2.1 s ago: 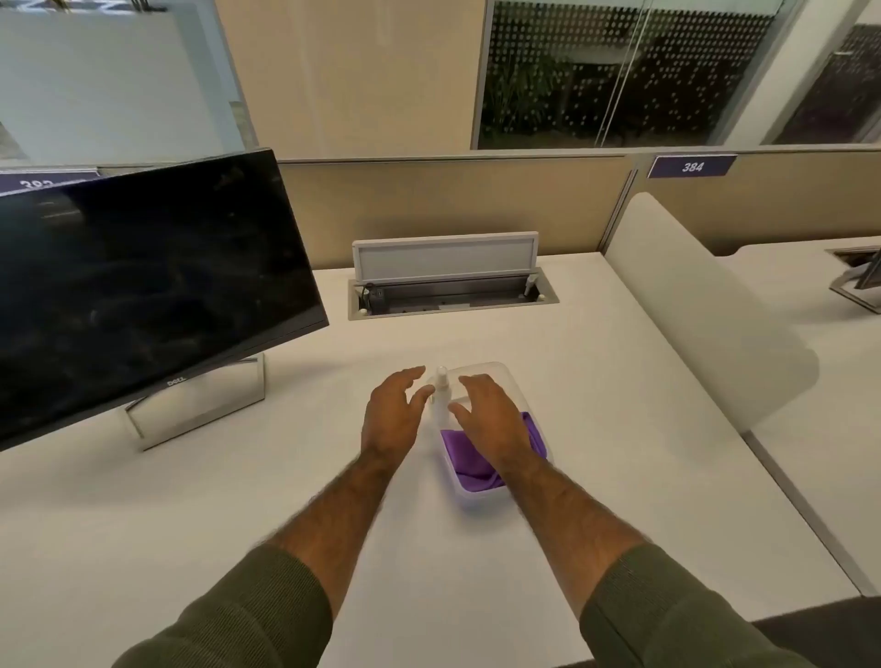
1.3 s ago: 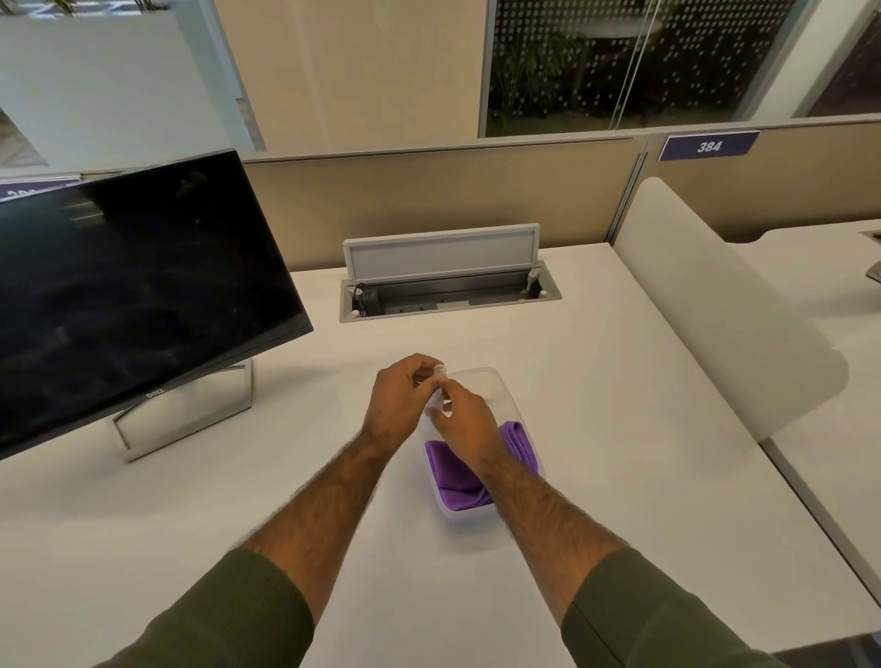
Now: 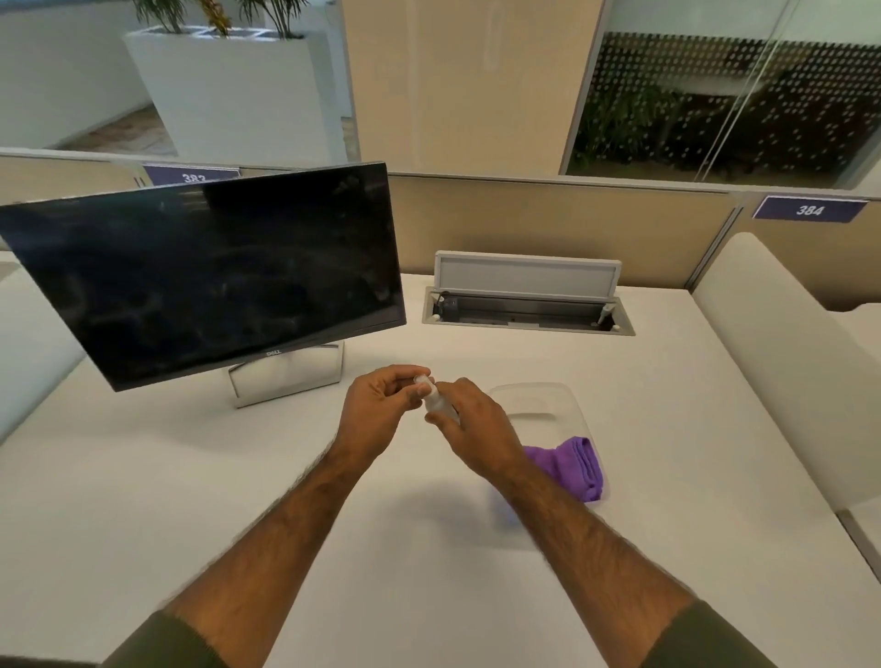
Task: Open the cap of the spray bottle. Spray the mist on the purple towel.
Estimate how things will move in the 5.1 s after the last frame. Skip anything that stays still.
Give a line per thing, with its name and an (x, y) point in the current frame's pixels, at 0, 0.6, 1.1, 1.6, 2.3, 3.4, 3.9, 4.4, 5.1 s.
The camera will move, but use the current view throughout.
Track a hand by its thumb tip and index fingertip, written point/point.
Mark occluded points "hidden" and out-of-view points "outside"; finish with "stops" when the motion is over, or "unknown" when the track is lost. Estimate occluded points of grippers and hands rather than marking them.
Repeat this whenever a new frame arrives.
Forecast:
small white spray bottle: (439, 404) (370, 459) (379, 451) (385, 450) (482, 452) (616, 452) (606, 424) (554, 390) (408, 385)
small clear bottle cap: (423, 383) (334, 437) (329, 496) (331, 510) hidden hidden hidden hidden (337, 512)
purple towel: (564, 468) (564, 468) (564, 468) (564, 468) (564, 468) (557, 479) (541, 461) (498, 415) (379, 400)
left hand: (419, 385)/(421, 375) (338, 438)/(334, 431) (338, 504)/(336, 491) (342, 521)/(337, 496) (421, 448)/(427, 428) (557, 475)/(545, 459) (573, 436)/(565, 444) (485, 380)/(497, 390) (353, 363)/(381, 372)
right hand: (425, 414)/(429, 394) (356, 466)/(364, 442) (367, 462)/(378, 437) (375, 461)/(386, 435) (465, 454)/(488, 435) (603, 451)/(618, 427) (588, 423)/(604, 402) (529, 395)/(546, 377) (394, 389)/(392, 349)

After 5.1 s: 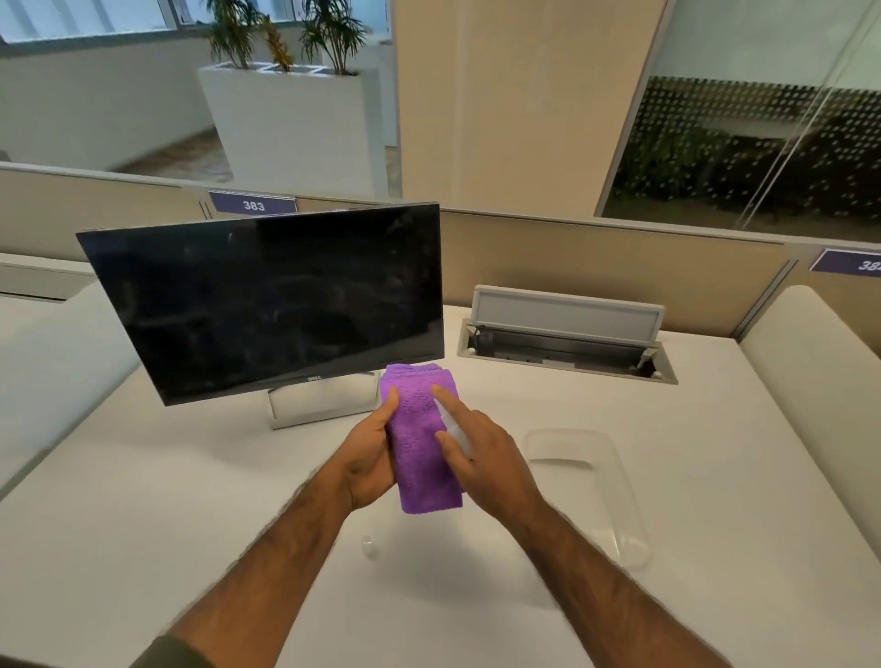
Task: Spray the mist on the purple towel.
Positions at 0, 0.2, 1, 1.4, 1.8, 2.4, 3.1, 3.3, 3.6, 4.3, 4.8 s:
small white spray bottle: (452, 426) (430, 415) (424, 418) (435, 431) (410, 460) (410, 396) (392, 417) (430, 442) (452, 462) (450, 479) (447, 479)
purple towel: (421, 438) (417, 437) (406, 422) (410, 421) (398, 416) (392, 433) (374, 436) (369, 445) (362, 454) stops
left hand: (397, 397)/(422, 407) (392, 397)/(418, 405) (377, 384)/(406, 392) (376, 382)/(407, 389) (360, 381)/(392, 388) (362, 394)/(391, 401) (342, 400)/(375, 406) (335, 407)/(366, 412) (328, 416)/(358, 420) stops
right hand: (438, 428)/(437, 387) (418, 417)/(420, 381) (415, 422)/(412, 386) (424, 439)/(419, 403) (397, 468)/(389, 434) (396, 400)/(400, 370) (379, 426)/(392, 397) (414, 442)/(432, 431) (436, 466)/(453, 458) (437, 480)/(453, 473) (441, 482)/(455, 461)

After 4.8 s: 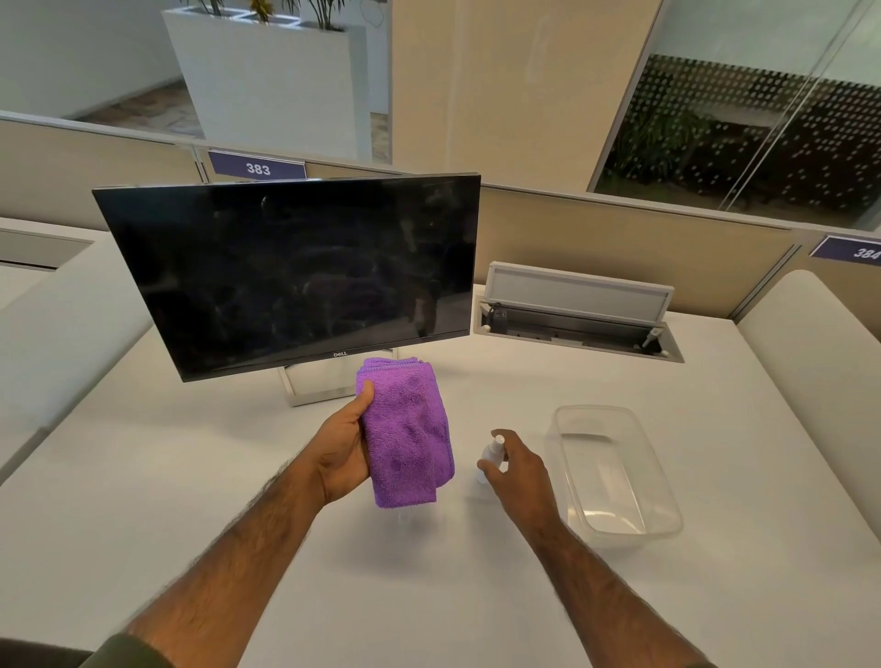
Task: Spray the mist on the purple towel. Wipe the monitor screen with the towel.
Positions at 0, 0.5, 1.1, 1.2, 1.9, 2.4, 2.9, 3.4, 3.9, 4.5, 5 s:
small white spray bottle: (491, 456) (481, 453) (465, 447) (465, 447) hidden hidden hidden hidden hidden hidden hidden
purple towel: (406, 431) (405, 420) (331, 393) (331, 383) (439, 263) (442, 243) (445, 226) (360, 240) (237, 262) (211, 237) (198, 265)
left hand: (373, 391)/(395, 396) (377, 373)/(399, 381) (312, 339)/(324, 337) (306, 336)/(315, 330) (107, 240)/(90, 223) unknown
right hand: (481, 458)/(492, 437) (445, 400)/(461, 385) (347, 355)/(349, 351) (342, 349)/(349, 341) (449, 249)/(452, 247) unknown

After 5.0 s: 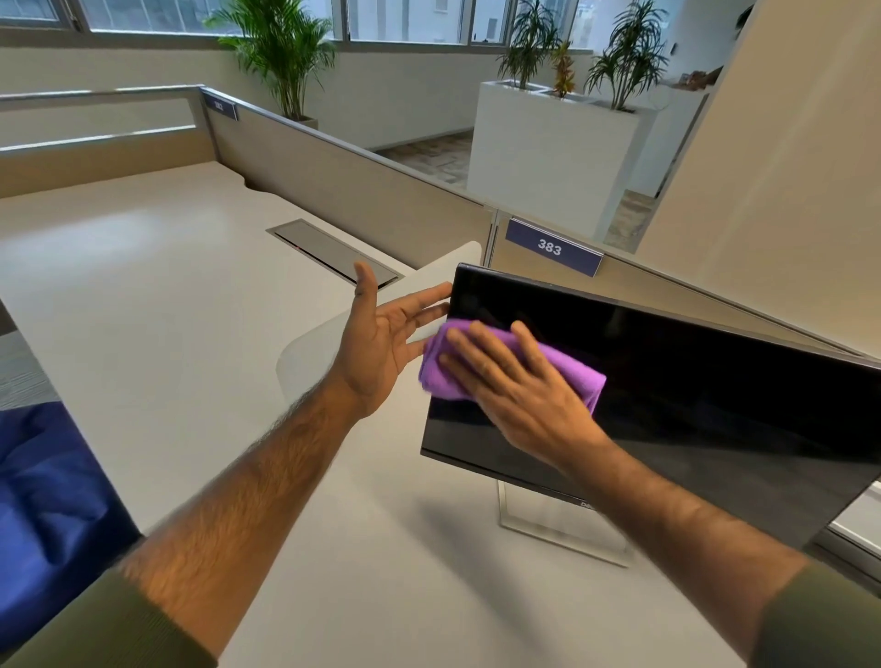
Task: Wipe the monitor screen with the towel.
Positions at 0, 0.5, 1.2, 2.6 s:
purple towel: (508, 369) (486, 450) (506, 462) (602, 374)
left hand: (367, 271)/(442, 288) (369, 275)/(446, 284) (376, 325)/(438, 326) (396, 329)/(441, 330)
right hand: (491, 386)/(453, 345) (480, 465)/(437, 435) (496, 486)/(458, 449) (573, 370)/(628, 338)

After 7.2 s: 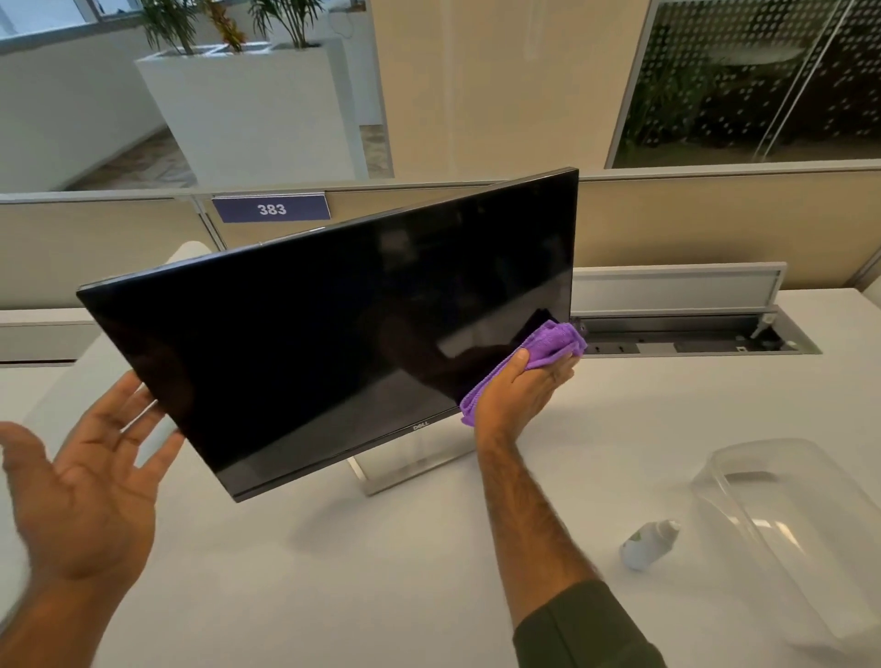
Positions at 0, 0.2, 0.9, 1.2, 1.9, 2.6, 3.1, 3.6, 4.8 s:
purple towel: (524, 366) (491, 379) (332, 444) (425, 398) (365, 375) (466, 293) (509, 240) (265, 316) (407, 404)
left hand: (65, 428)/(128, 378) (61, 427)/(126, 379) (5, 425)/(131, 373) (7, 427)/(129, 374) outside/(137, 367) (68, 422)/(142, 377) (52, 411)/(140, 372) outside/(136, 366) (84, 456)/(164, 410)
right hand: (526, 350)/(569, 351) (491, 365)/(537, 365) (299, 459)/(354, 430) (404, 408)/(447, 383) (358, 381)/(379, 338) (445, 293)/(489, 257) (497, 224)/(548, 192) (219, 347)/(206, 288) (397, 414)/(426, 371)

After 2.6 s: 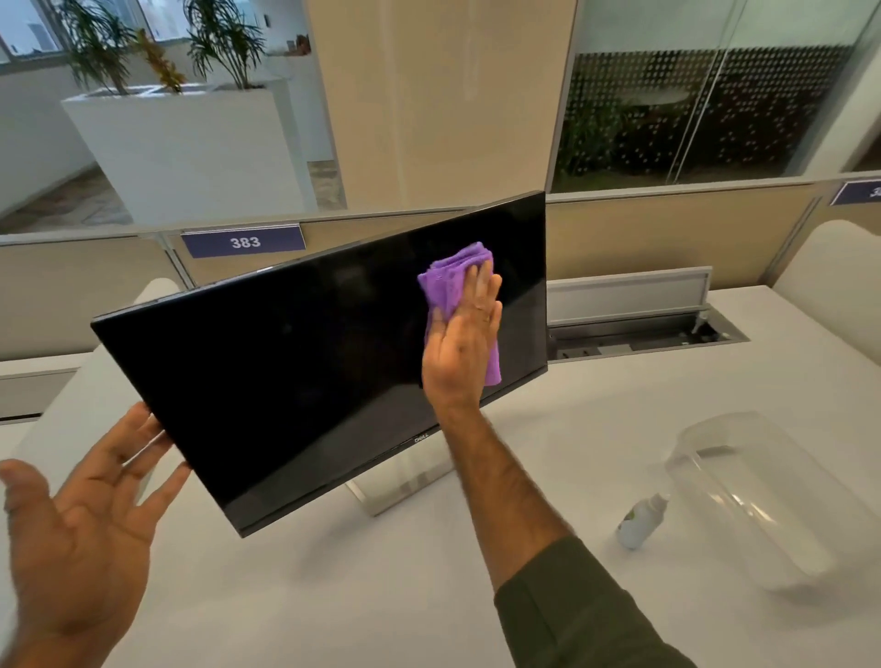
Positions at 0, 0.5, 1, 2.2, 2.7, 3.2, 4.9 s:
purple towel: (461, 303) (495, 254) (280, 335) (411, 414) (441, 395) (519, 335) hidden
left hand: (64, 465)/(140, 412) (53, 452)/(142, 406) (3, 436)/(147, 396) (102, 492)/(172, 441) (103, 496)/(183, 437) (100, 498)/(173, 433) (76, 501)/(186, 431)
right hand: (441, 305)/(480, 269) (484, 240)/(526, 210) (235, 370)/(221, 312) (401, 425)/(426, 380) (432, 387)/(478, 378) (520, 310)/(555, 308) unknown

